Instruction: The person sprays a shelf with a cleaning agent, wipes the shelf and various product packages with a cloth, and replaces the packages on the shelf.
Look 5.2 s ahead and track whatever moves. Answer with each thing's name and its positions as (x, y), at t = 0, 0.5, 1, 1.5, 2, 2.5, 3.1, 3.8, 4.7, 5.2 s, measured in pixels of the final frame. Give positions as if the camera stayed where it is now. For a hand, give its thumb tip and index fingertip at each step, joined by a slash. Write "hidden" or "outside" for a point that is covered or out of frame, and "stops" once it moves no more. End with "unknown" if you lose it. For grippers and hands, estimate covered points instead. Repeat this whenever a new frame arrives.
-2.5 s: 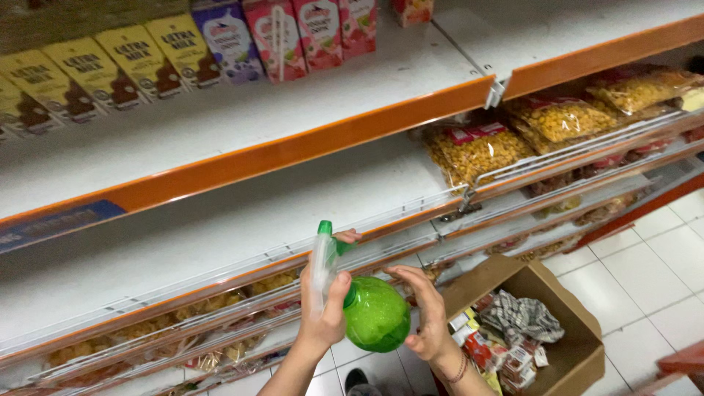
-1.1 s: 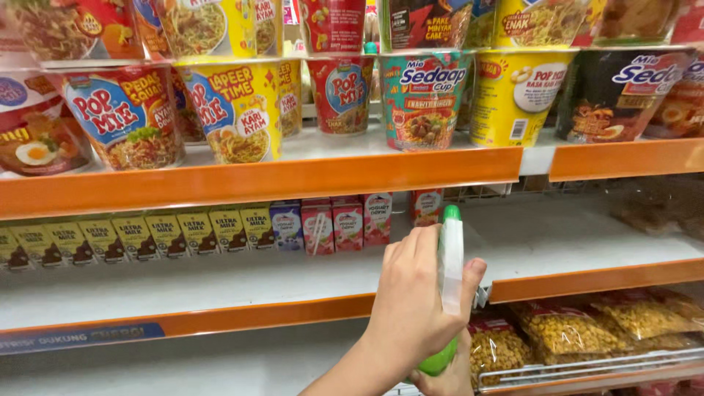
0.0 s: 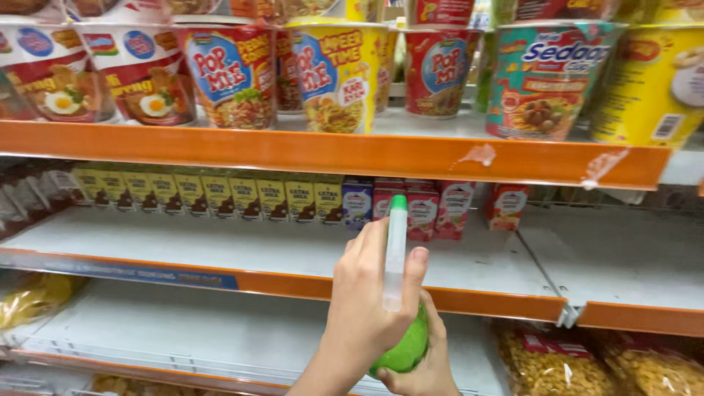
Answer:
green spray bottle: (400, 319) (199, 295) (36, 292) outside outside (62, 374) (193, 393) outside outside outside
left hand: (421, 252)/(402, 227) (181, 227)/(181, 209) outside/(13, 211) outside outside (47, 328)/(54, 310) (182, 351)/(190, 322) (446, 380)/(437, 356) outside outside
right hand: (377, 367)/(396, 283) (194, 348)/(228, 265) (43, 343)/(90, 263) outside outside outside/(101, 353) outside/(215, 393) outside outside outside

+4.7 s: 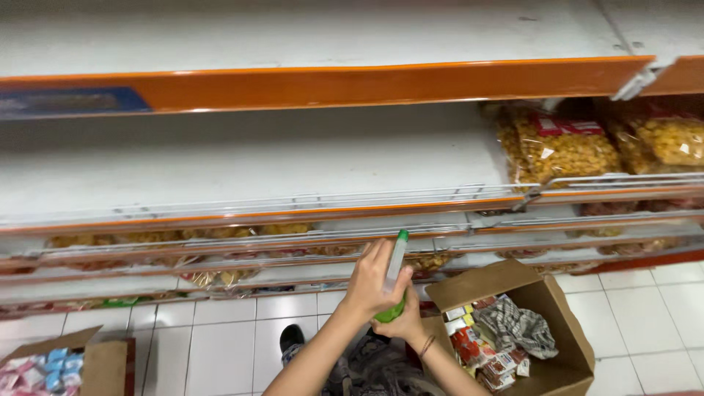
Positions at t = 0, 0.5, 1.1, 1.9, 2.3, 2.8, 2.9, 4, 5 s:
green spray bottle: (392, 293) (234, 306) (63, 327) outside (168, 282) (421, 325) (449, 339) (499, 332) (495, 332)
left hand: (409, 270)/(397, 246) (208, 286)/(194, 266) outside outside (127, 287)/(112, 235) (446, 347)/(462, 308) (481, 362)/(503, 327) (508, 339)/(527, 318) (487, 375)/(503, 380)
right hand: (372, 317)/(391, 276) (239, 338)/(241, 277) (98, 357)/(76, 294) (32, 349)/(16, 286) (153, 324)/(168, 268) (386, 323)/(426, 309) (411, 331)/(456, 325) (479, 352)/(493, 350) outside

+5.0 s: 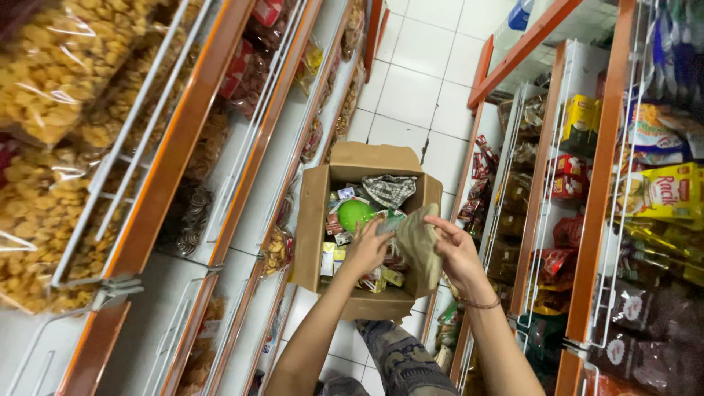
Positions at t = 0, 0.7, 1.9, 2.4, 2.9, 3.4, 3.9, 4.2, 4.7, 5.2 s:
beige cleaning cloth: (418, 244) (335, 256) hidden hidden hidden hidden hidden hidden hidden hidden
left hand: (384, 244)/(394, 232) (325, 251)/(337, 242) unknown
right hand: (435, 250)/(426, 221) (347, 284)/(334, 264) unknown

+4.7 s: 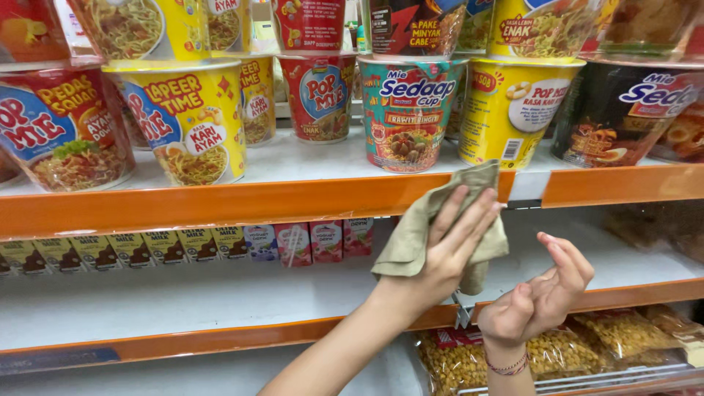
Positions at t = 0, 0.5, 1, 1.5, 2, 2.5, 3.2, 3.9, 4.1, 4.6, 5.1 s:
beige cleaning cloth: (442, 229) (406, 236) (379, 234) (185, 240) (58, 234) outside outside outside outside outside outside
left hand: (460, 249)/(492, 207) (423, 250)/(445, 207) (391, 253)/(418, 209) (237, 252)/(220, 199) (104, 248)/(87, 200) (64, 268)/(16, 216) outside outside outside outside outside
right hand: (525, 282)/(552, 243) (527, 290)/(554, 249) (457, 290)/(480, 249) (348, 298)/(368, 258) (225, 294)/(243, 255) (83, 306)/(115, 262) (76, 305)/(88, 260) outside outside outside outside

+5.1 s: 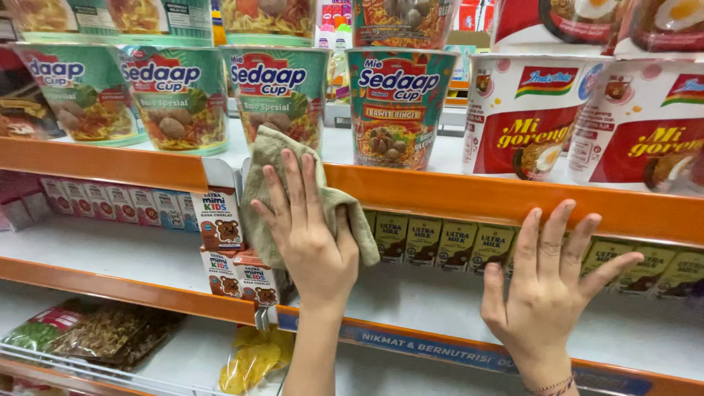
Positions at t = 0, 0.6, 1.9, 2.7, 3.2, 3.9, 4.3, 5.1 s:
beige cleaning cloth: (303, 200) (300, 211) outside outside outside outside outside outside
left hand: (344, 204)/(305, 156) (348, 217)/(320, 172) outside outside outside outside outside outside
right hand: (495, 261)/(534, 212) (554, 292)/(587, 242) outside outside outside outside outside outside

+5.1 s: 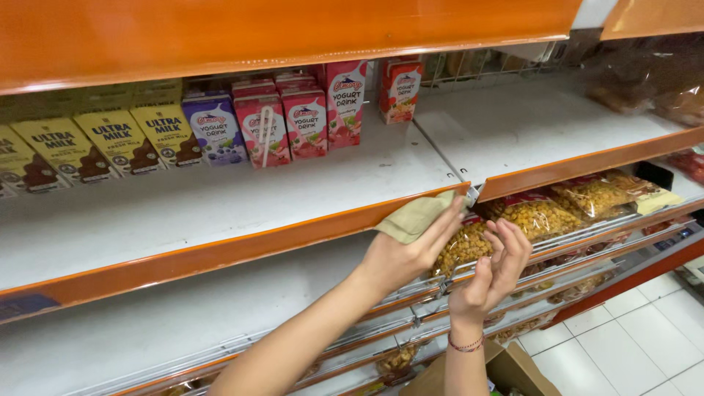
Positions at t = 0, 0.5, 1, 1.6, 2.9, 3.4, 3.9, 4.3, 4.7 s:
beige cleaning cloth: (420, 217) (292, 259) (367, 233) (170, 291) outside outside outside outside outside
left hand: (433, 237)/(456, 208) (312, 258)/(324, 234) (385, 247)/(409, 220) (192, 299)/(190, 264) outside outside outside outside outside
right hand: (487, 254)/(501, 221) (473, 255)/(485, 219) (436, 260)/(449, 226) (274, 303)/(285, 261) outside unknown

